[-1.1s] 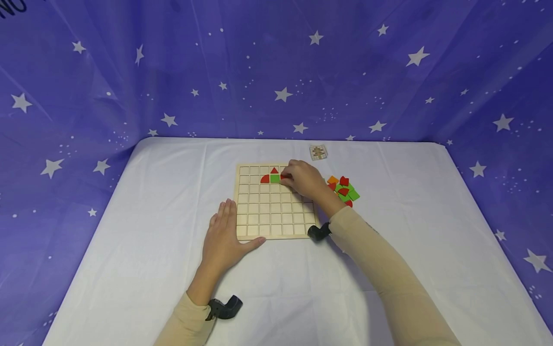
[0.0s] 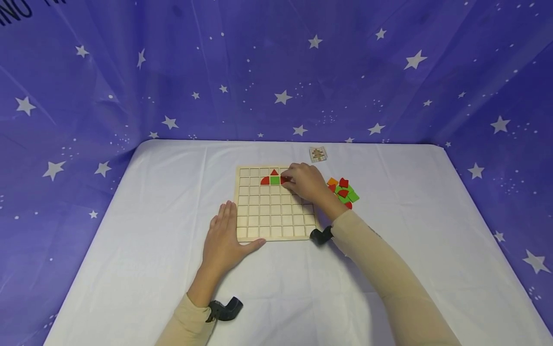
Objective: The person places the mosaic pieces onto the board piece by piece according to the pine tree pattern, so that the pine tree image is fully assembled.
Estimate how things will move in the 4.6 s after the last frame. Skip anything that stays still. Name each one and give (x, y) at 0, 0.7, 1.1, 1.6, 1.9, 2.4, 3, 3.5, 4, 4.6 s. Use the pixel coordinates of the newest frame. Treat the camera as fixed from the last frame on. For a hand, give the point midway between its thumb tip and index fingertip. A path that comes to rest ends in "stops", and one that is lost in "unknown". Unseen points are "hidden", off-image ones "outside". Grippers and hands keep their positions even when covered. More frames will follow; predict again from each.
right hand: (280, 182) (301, 175) (325, 176) (348, 180) (351, 180) (344, 180) (345, 183) (343, 183) stops

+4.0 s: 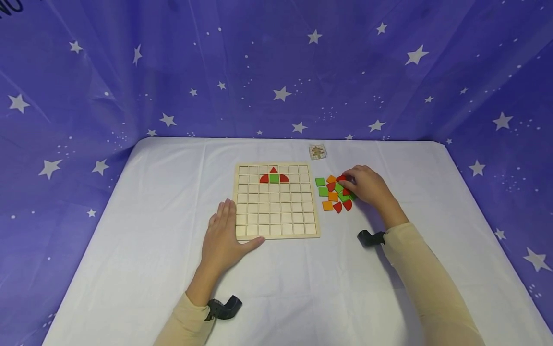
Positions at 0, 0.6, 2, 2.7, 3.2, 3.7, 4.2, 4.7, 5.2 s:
red quarter-circle tile: (340, 179) (341, 178) (279, 180) (256, 188) stops
right hand: (341, 181) (339, 180) (277, 182) (252, 189) stops

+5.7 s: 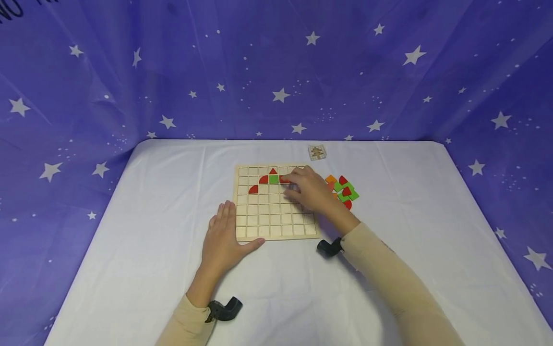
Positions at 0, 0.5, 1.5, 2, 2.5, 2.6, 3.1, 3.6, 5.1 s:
green square tile: (323, 192) (323, 192) (323, 192) (322, 193) (322, 193) (322, 193) (321, 192) (306, 181) (263, 188)
right hand: (282, 187) (319, 189) (321, 195) (320, 194) (320, 194) (320, 194) (321, 193) (305, 182) (260, 190)

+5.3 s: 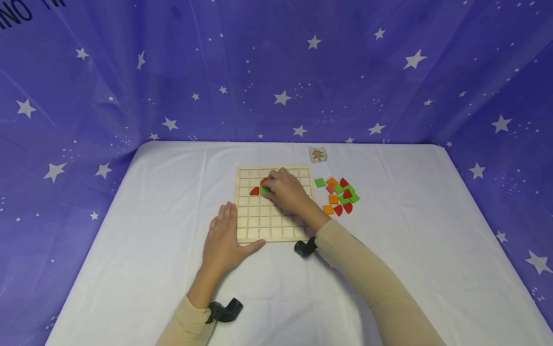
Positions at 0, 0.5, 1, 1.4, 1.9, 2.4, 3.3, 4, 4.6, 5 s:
orange square tile: (328, 210) (328, 210) (328, 210) (328, 210) (328, 210) (328, 210) (329, 211) (318, 199) (286, 191) (277, 192)
right hand: (260, 192) (261, 192) (261, 192) (267, 193) (311, 194) (332, 202) (327, 215) (316, 201) (284, 193) (275, 193)

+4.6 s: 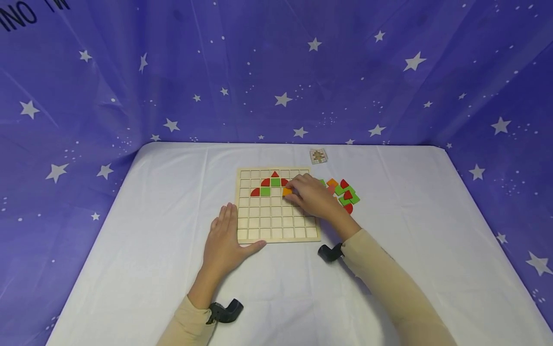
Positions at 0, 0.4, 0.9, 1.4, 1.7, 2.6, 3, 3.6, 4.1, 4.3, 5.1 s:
orange square tile: (287, 192) (278, 192) stops
green square tile: (322, 182) (322, 182) (322, 182) (322, 182) (322, 182) (322, 182) (322, 182) (320, 185) (321, 187) (321, 188) (294, 187)
right hand: (285, 194) (276, 194) (274, 193) (273, 193) (272, 193) (271, 195) (275, 194) (316, 185) (319, 189) (320, 189) (290, 189)

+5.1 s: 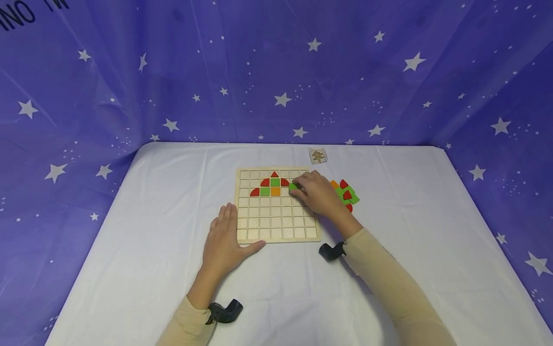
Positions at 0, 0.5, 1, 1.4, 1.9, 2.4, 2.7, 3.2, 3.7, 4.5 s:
right hand: (290, 189) (283, 192) (282, 192) (281, 192) (282, 194) (288, 195) (310, 189) (341, 180) (342, 182) (331, 192)

